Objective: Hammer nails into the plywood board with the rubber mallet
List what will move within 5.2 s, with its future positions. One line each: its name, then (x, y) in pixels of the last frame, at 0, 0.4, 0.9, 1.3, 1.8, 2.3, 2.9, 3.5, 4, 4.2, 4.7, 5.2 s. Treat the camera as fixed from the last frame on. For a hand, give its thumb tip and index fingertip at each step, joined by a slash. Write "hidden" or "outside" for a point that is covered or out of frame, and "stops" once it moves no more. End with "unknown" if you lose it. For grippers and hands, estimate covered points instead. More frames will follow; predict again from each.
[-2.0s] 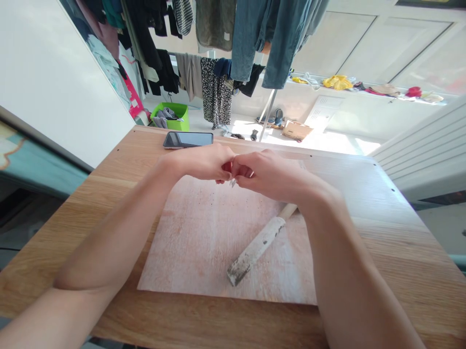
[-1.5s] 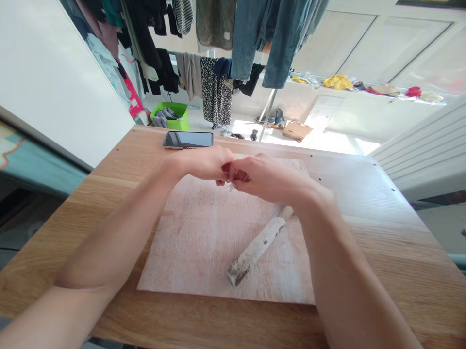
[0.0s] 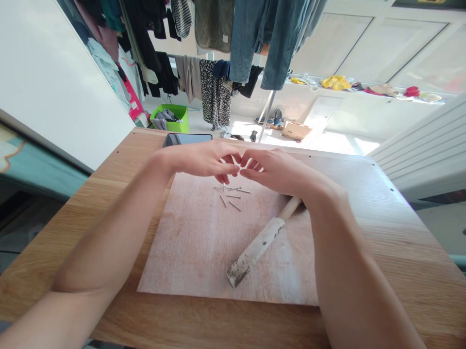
plywood board: (230, 234) (230, 234) (230, 234) (230, 234) (230, 234) (236, 224) (193, 229) (155, 217) (157, 217) (165, 217) (204, 225) (226, 227)
left hand: (244, 172)/(247, 170) (243, 159)/(245, 158) (240, 154)/(239, 157) (242, 153)/(236, 159) (251, 267)/(260, 225) (215, 262)/(217, 224) (142, 253)/(147, 222) (86, 235)/(90, 202) (99, 235)/(103, 202) (108, 237)/(109, 202) (158, 241)/(154, 207) (188, 244)/(181, 210)
right hand: (241, 169)/(240, 171) (257, 162)/(249, 156) (258, 159)/(249, 151) (271, 153)/(265, 140) (298, 145)/(289, 126) (299, 154)/(289, 124) (323, 153)/(306, 128) (343, 156)/(322, 124) (323, 155)/(306, 127) (323, 154)/(307, 126) (319, 147)/(307, 117) (308, 149)/(296, 116)

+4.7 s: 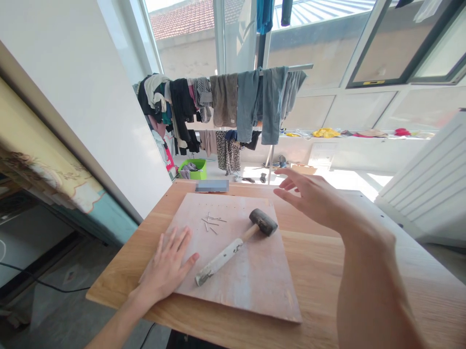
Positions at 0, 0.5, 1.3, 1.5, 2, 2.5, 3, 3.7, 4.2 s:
rubber mallet with white handle: (238, 244) (238, 244) (238, 244) (238, 244) (272, 245) (266, 237) (266, 240) (248, 224) (254, 229)
plywood board: (226, 248) (243, 249) (251, 249) stops
left hand: (194, 256)/(193, 230) (216, 258)/(210, 233) (224, 256)/(219, 234) (227, 259)/(219, 235) (263, 272)/(259, 254) (252, 253)/(252, 250) (255, 260)/(253, 250) (244, 240)/(246, 237) (246, 246)/(247, 233)

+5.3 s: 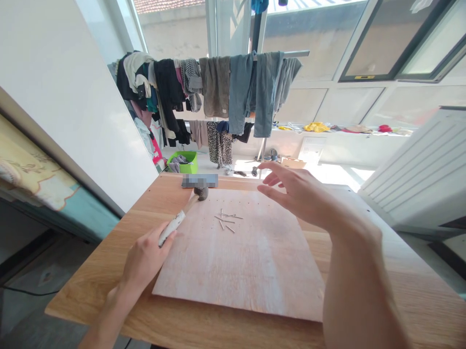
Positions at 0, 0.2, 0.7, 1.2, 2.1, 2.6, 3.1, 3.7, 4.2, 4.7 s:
metal nail: hidden hidden (221, 216) (210, 194) (209, 199) stops
right hand: (260, 185)/(257, 169) (241, 195)/(237, 181) (227, 213)/(223, 215) (214, 199)/(209, 195) (211, 200)/(210, 198) (210, 199)/(209, 198) (211, 202)/(208, 196) (211, 200)/(208, 189) stops

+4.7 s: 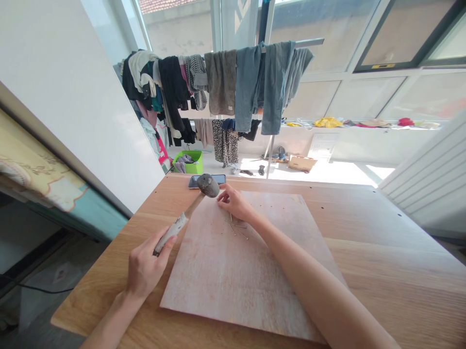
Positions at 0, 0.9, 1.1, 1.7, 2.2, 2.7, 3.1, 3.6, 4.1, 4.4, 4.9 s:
rubber mallet with white handle: (185, 217) (184, 219) (184, 219) (184, 218) (188, 211) (204, 216) (205, 217) (185, 218) stops
left hand: (173, 237)/(171, 229) (174, 234)/(173, 232) (174, 234)/(173, 232) (176, 235)/(175, 232) (180, 232)/(180, 226) (191, 236)/(193, 228) (190, 238)/(193, 228) (175, 237)/(175, 229) stops
right hand: (220, 204)/(216, 191) (229, 207)/(225, 202) (229, 200)/(225, 198) (228, 204)/(224, 200) (227, 203)/(222, 192) (228, 204)/(223, 190) (227, 204)/(222, 189) (229, 206)/(229, 196) (226, 225)/(220, 220) (237, 196)/(237, 193) (238, 205)/(232, 198)

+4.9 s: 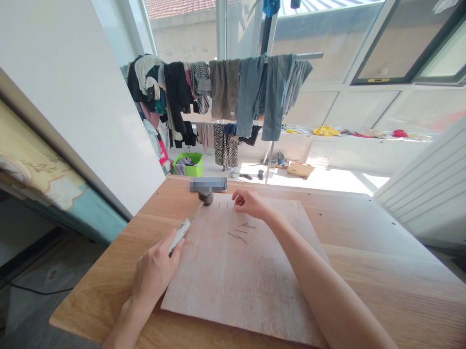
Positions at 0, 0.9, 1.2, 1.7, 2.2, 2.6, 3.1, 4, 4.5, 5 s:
rubber mallet with white handle: (189, 221) (205, 220) (214, 221) (189, 218) (183, 223) (183, 223) (183, 223) (223, 221) (183, 226) (182, 227)
left hand: (178, 241)/(178, 230) (193, 240)/(194, 228) (201, 242)/(203, 230) (178, 238)/(177, 228) (172, 242)/(171, 232) (174, 241)/(173, 232) (174, 242)/(172, 233) (213, 239)/(211, 227) (174, 240)/(173, 235) (173, 243)/(172, 238)
right hand: (239, 209)/(233, 202) (236, 208)/(233, 194) (236, 209)/(233, 194) (244, 215)/(240, 208) (248, 218)/(240, 213) (247, 206)/(240, 204) (243, 207)/(240, 196) (246, 208)/(241, 195) (264, 235)/(254, 233) (259, 203)/(255, 203)

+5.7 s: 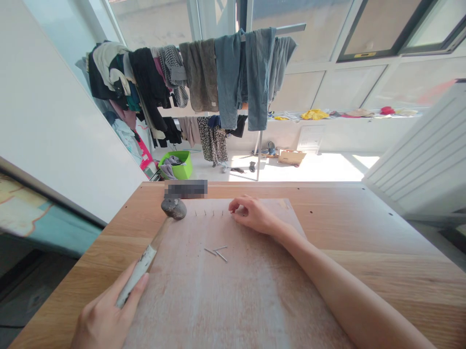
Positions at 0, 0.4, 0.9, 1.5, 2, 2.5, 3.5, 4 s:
rubber mallet with white handle: (152, 248) (199, 240) (198, 241) (157, 247) (157, 246) (157, 247) (162, 240) (215, 236)
metal nail: hidden hidden hidden (221, 246) (229, 243) (245, 208) (243, 214) (245, 215)
left hand: (138, 274)/(142, 265) (187, 272)/(185, 249) (187, 270)/(184, 251) (142, 273)/(143, 260) (143, 273)/(144, 262) (143, 274)/(144, 261) (156, 273)/(155, 257) (205, 263)/(203, 243)
right hand: (237, 215)/(230, 212) (235, 216)/(229, 204) (235, 217)/(228, 200) (231, 243)/(227, 248) (239, 250)/(234, 250) (249, 213)/(244, 210) (248, 216)/(240, 208) (249, 217)/(244, 209)

